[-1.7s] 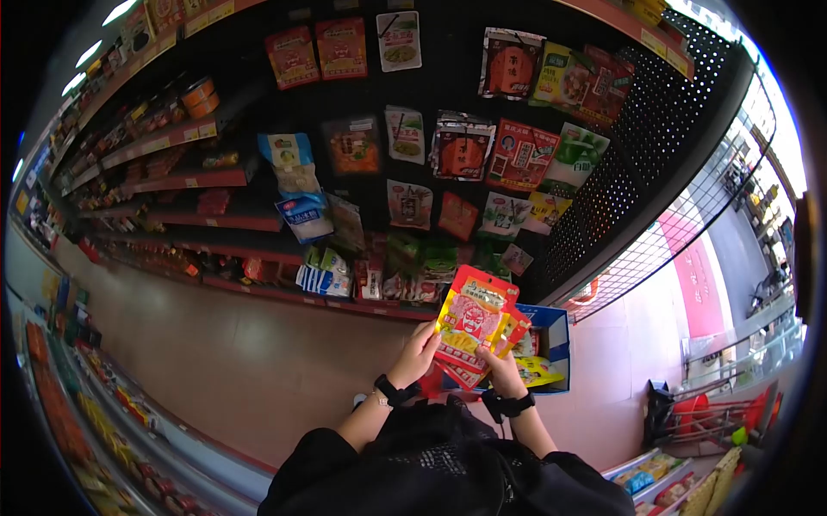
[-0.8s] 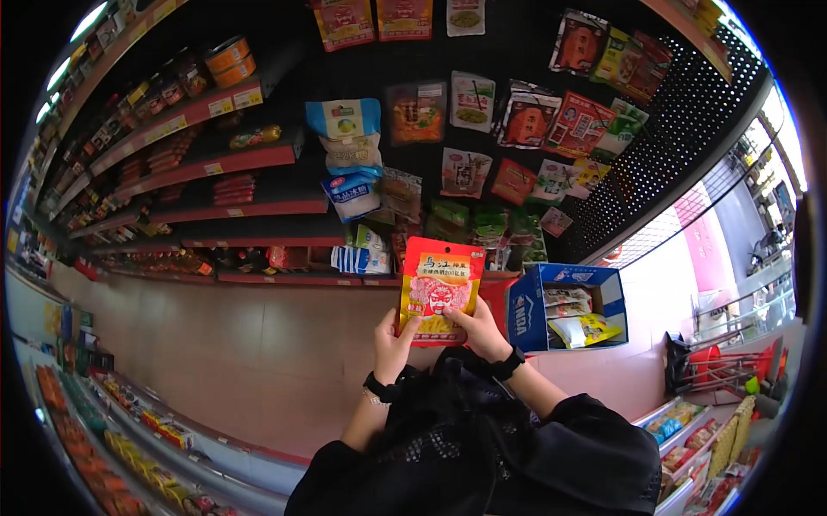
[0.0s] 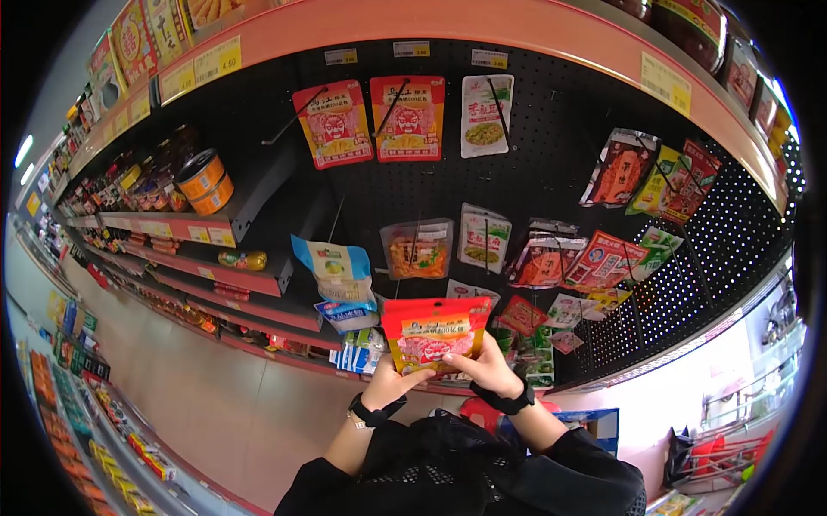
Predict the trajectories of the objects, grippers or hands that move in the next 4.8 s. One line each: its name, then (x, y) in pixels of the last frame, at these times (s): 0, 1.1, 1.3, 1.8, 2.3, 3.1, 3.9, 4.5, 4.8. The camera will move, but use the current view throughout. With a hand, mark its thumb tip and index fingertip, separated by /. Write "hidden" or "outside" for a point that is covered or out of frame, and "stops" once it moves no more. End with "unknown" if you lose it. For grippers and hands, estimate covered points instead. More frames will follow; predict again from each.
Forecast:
stack of red and yellow pickle packets: (434, 337) (379, 198) (380, 198) (388, 188) (406, 169) (384, 193) (406, 148) (411, 128) (408, 125)
left hand: (432, 370)/(430, 349) (371, 247)/(374, 227) (370, 244)/(373, 225) (375, 228)/(382, 217) (396, 204)/(398, 191) (355, 217)/(365, 208) (385, 158)/(399, 163) (389, 178)/(398, 174) (388, 210)/(405, 195)
right hand: (446, 354)/(446, 325) (395, 224)/(441, 151) (391, 225)/(440, 154) (402, 205)/(442, 141) (421, 199)/(443, 138) (399, 185)/(391, 122) (435, 215)/(438, 170) (528, 422)/(550, 415) (501, 440)/(540, 437)

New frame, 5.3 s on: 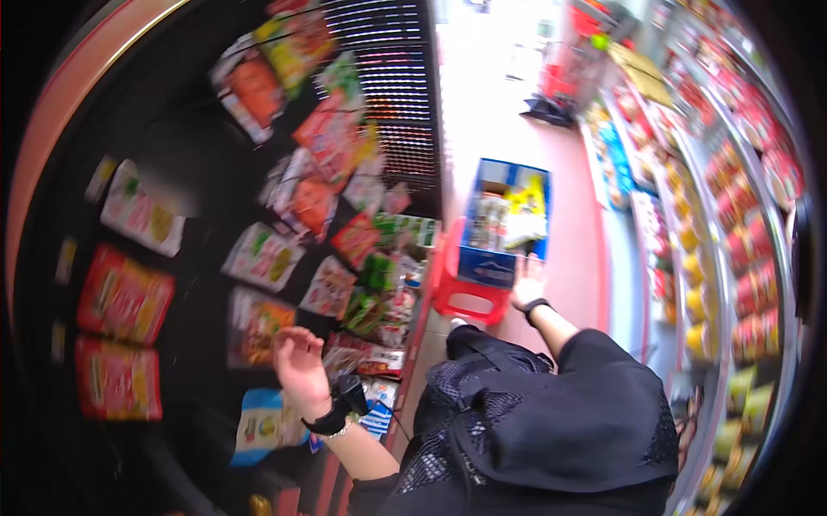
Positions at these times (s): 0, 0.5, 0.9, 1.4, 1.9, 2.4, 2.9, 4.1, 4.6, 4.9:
white and brown seasoning packet: (488, 222) (488, 222) (488, 222) (488, 222) (485, 233) (498, 184) (543, 171) (420, 317) (383, 297) (372, 285)
left hand: (285, 339)/(289, 329) (353, 286)/(358, 282) (467, 246)/(464, 243) (502, 252)/(485, 243) (500, 267)/(481, 246) (499, 267)/(481, 245) (507, 182)/(488, 166) (387, 312)/(385, 316) (357, 293)/(356, 294) (347, 284)/(348, 288)
right hand: (515, 288)/(524, 251) (517, 285)/(524, 249) (535, 262)/(525, 249) (495, 212)/(496, 216) (481, 231)/(486, 237) (500, 204)/(502, 205) (556, 156)/(540, 148) (420, 271)/(417, 278) (378, 262)/(378, 267) (367, 255)/(365, 261)

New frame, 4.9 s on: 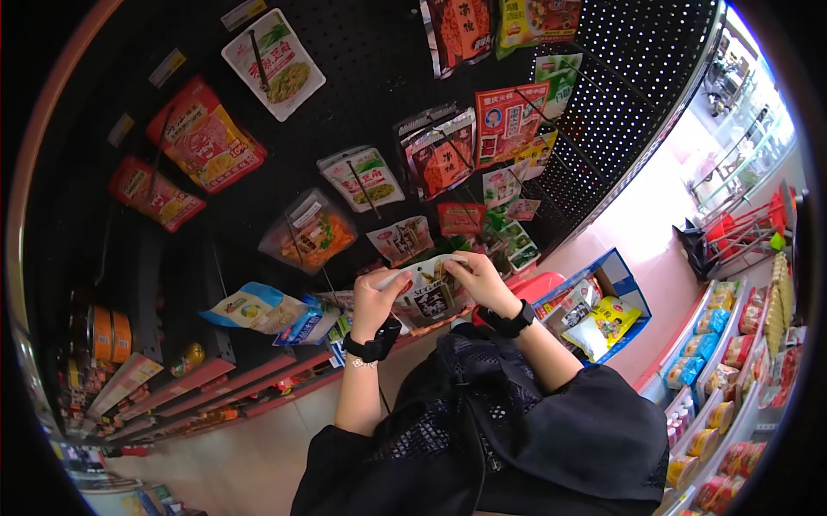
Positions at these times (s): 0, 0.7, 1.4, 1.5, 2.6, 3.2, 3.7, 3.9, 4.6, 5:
white and brown seasoning packet: (426, 293) (428, 276) (428, 272) (428, 272) (414, 260) (417, 245) stops
left hand: (409, 271)/(407, 272) (409, 264)/(403, 271) (413, 259)/(406, 267) (413, 260)/(406, 268) (403, 244)/(397, 253) (395, 233)/(391, 239) (416, 265)/(403, 242) (441, 303)/(441, 288) (436, 362)/(440, 361) (506, 347)/(505, 337)
right hand: (447, 261)/(442, 262) (435, 259)/(432, 259) (436, 253)/(434, 255) (436, 255)/(435, 257) (422, 234)/(418, 233) (509, 252)/(502, 251) (564, 315)/(561, 314) (568, 356)/(578, 355) (565, 370)/(574, 366) (566, 377)/(567, 359)

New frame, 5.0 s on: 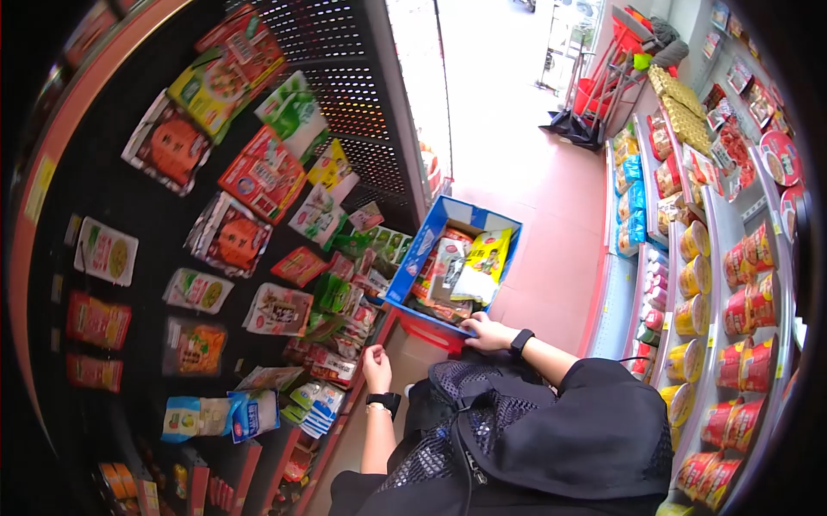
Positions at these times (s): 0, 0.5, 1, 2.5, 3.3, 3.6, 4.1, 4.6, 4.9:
yellow pea flour packet: (483, 266) (483, 266) (476, 266) (439, 247) (457, 257) (452, 276) (440, 305) (423, 316) (381, 331)
left hand: (384, 347)/(378, 339) (448, 323)/(440, 318) (448, 323)/(442, 319) (431, 291)/(420, 280) (451, 292)/(440, 291) (436, 303)/(421, 306) (401, 316)/(394, 313) (376, 331)/(379, 323) (349, 347)/(349, 341)
right hand: (461, 336)/(453, 320) (476, 243)/(475, 241) (466, 262)/(472, 259) (466, 238)/(447, 234) (484, 228)/(486, 202) (478, 254)/(471, 240) (457, 307)/(453, 297) (444, 314)/(441, 306) (406, 318)/(401, 307)

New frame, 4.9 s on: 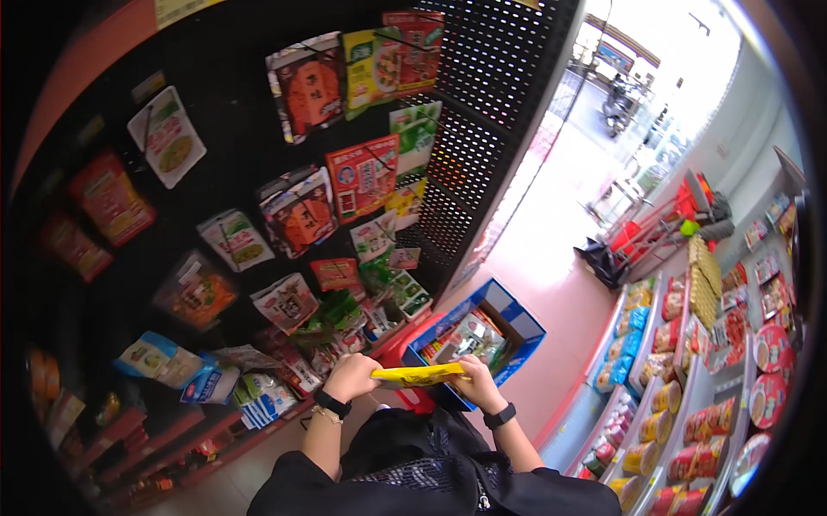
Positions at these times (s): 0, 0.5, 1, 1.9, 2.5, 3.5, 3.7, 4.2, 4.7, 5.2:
yellow pea flour packet: (419, 375) (449, 358) (502, 330) (459, 290) (456, 228) (438, 229) (438, 232) (433, 230) (413, 212) (417, 210)
left hand: (380, 376)/(382, 371) (413, 359)/(413, 352) (446, 320)/(455, 304) (450, 272)/(452, 271) (455, 214)/(453, 213) (437, 212)/(439, 208) (438, 215)/(440, 210) (433, 213)/(436, 208) (414, 192)/(412, 186) (419, 198)/(408, 185)
right hand: (449, 374)/(449, 363) (489, 359)/(488, 351) (524, 336)/(526, 323) (472, 294)/(476, 282) (419, 340)/(424, 323) (430, 344)/(426, 326) (430, 344)/(425, 327) (431, 340)/(425, 327) (431, 342)/(425, 327) (503, 365)/(499, 357)

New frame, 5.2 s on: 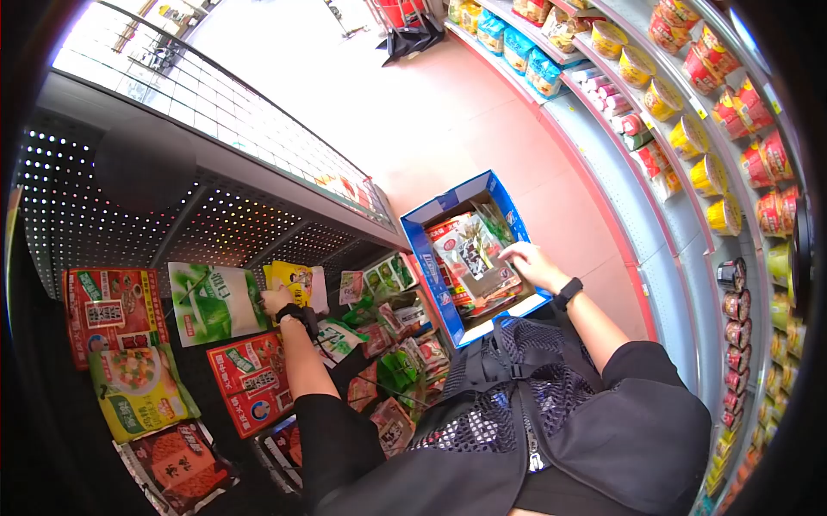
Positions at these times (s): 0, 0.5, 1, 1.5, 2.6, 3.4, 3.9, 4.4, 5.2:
white and brown seasoning packet: (472, 257) (472, 257) (472, 257) (475, 271) (514, 471) (475, 488) (411, 453) (401, 448) (385, 445)
left hand: (284, 279)/(268, 288) (374, 267)/(375, 267) (500, 319)/(479, 317) (511, 316)/(479, 325) (481, 477)/(474, 477) (467, 490)/(463, 490) (408, 458)/(408, 456) (399, 455)/(397, 455) (379, 453)/(377, 453)
right hand: (515, 255)/(503, 254) (513, 260)/(506, 263) (458, 234)/(450, 221) (467, 250)/(461, 243) (492, 447)/(481, 447) (468, 482)/(463, 477) (405, 445)/(402, 443) (398, 438)/(395, 438) (374, 439)/(371, 439)

